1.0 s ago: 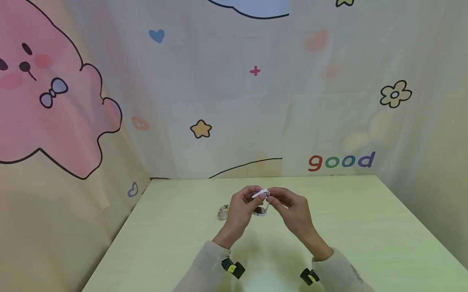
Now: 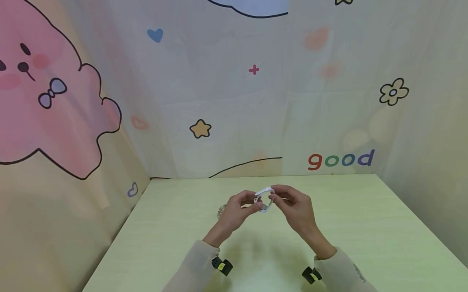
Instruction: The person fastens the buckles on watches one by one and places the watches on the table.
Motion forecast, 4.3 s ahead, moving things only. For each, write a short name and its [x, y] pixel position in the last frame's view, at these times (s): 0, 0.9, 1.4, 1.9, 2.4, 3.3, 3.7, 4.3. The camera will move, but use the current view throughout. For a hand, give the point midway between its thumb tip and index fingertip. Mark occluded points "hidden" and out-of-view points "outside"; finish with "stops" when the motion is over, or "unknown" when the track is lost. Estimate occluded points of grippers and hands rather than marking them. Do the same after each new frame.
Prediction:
white strap wristwatch: [264, 201] [261, 204] [262, 205] [262, 205] [261, 208] [260, 212] [257, 204] [264, 207]
right hand: [271, 191] [265, 195] [265, 196] [265, 197] [264, 199] [263, 201] [266, 195] [267, 194]

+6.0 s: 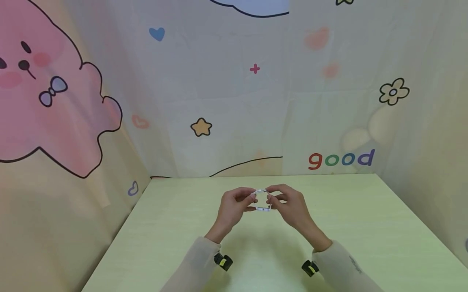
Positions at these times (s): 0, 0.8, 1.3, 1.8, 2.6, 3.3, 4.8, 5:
white strap wristwatch: [263, 202] [257, 200] [257, 204] [257, 209] stops
left hand: [257, 191] [253, 190] [252, 194] [252, 198] [252, 200] [252, 191] [280, 191] [282, 194]
right hand: [267, 191] [262, 188] [262, 193] [261, 198] [261, 200] [266, 193] [296, 189] [298, 191]

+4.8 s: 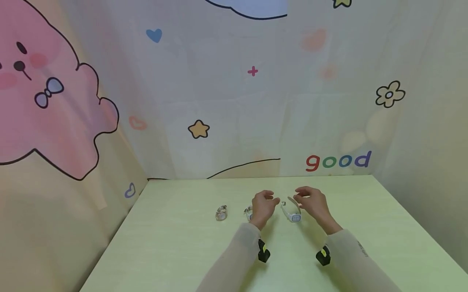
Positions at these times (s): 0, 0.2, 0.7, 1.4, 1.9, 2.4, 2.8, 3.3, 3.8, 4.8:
white strap wristwatch: [292, 213] [292, 213] [295, 214] [294, 213] [292, 213] [295, 205] [290, 202] [279, 200] [272, 199] [265, 198]
left hand: [277, 193] [280, 195] [284, 202] [286, 208] [287, 204] [287, 194] [283, 190] [272, 185] [262, 180] [253, 177]
right hand: [293, 190] [295, 192] [297, 201] [296, 205] [295, 201] [297, 190] [294, 186] [286, 182] [279, 180] [270, 184]

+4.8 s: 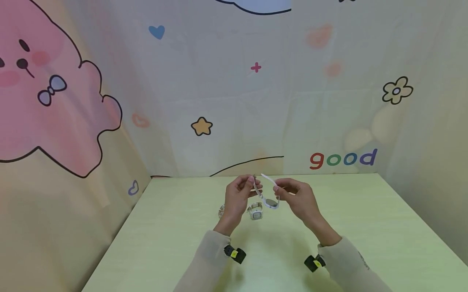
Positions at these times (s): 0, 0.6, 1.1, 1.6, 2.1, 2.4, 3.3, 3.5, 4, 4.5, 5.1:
left hand: [256, 176] [260, 178] [263, 181] [264, 182] [259, 177] [261, 178] [264, 181] [264, 181] [266, 184] [268, 187] [269, 187]
right hand: [274, 183] [271, 186] [270, 186] [270, 189] [266, 195] [268, 194] [268, 195] [267, 196] [269, 196] [270, 193] [271, 190]

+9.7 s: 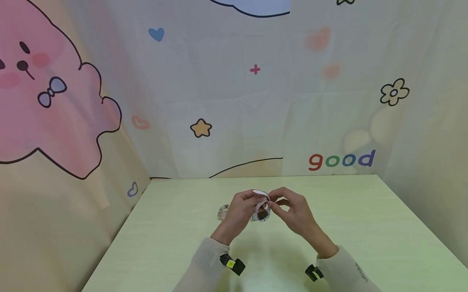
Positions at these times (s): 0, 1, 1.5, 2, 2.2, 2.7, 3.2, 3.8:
right hand: [268, 197] [270, 194] [271, 190] [269, 186] [270, 186] [272, 187] [270, 190] [268, 192]

